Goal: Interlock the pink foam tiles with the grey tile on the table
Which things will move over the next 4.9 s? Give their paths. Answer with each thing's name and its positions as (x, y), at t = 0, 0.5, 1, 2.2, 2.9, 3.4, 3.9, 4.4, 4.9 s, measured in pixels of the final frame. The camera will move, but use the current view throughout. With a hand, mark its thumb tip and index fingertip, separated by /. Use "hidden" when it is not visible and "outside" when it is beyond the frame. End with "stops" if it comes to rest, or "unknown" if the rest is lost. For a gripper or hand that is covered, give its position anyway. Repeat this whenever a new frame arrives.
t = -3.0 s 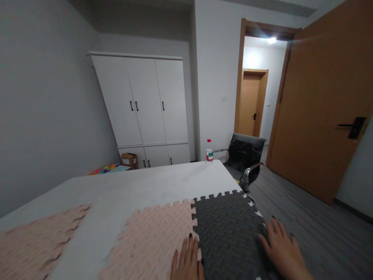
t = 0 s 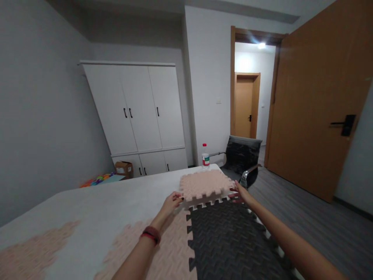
pink foam tile: (29, 255) (29, 255) (29, 255) (29, 255) (122, 214) (160, 197) stops
left hand: (184, 199)/(182, 199) (194, 206)/(193, 202) (198, 209)/(207, 202) (95, 259)/(94, 254) unknown
right hand: (236, 182)/(231, 185) (232, 193)/(234, 190) (224, 187)/(224, 183) (213, 197)/(219, 188) unknown

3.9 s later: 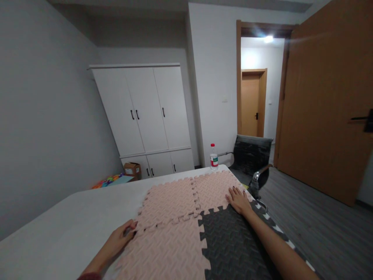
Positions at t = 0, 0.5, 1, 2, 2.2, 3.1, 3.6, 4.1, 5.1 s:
left hand: (137, 229)/(135, 230) (140, 222)/(138, 228) (144, 227)/(142, 220) (144, 227)/(143, 224) (144, 226)/(142, 225) (155, 224)/(154, 215) (157, 225)/(157, 214) (152, 204)/(147, 202) (193, 186)/(195, 182)
right hand: (228, 195)/(230, 188) (220, 198)/(218, 193) (195, 210)/(196, 202) (194, 210)/(196, 207) (194, 209)/(195, 205) (178, 211)/(179, 199) (170, 218)/(173, 205) (236, 190)/(237, 185) (235, 190)/(237, 184)

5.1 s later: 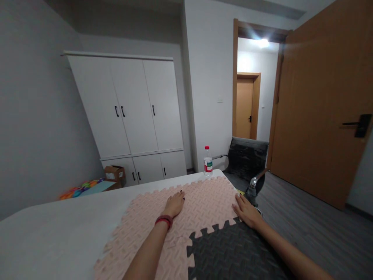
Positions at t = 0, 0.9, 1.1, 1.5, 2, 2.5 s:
left hand: (183, 200)/(185, 194) (190, 205)/(189, 194) (189, 224)/(190, 211) (191, 231)/(189, 215) (194, 235)/(191, 220) (154, 277)/(144, 258)
right hand: (234, 206)/(236, 196) (236, 206)/(237, 197) (237, 206)/(238, 197) (238, 207)/(239, 197) (241, 211)/(237, 204) outside/(270, 272)

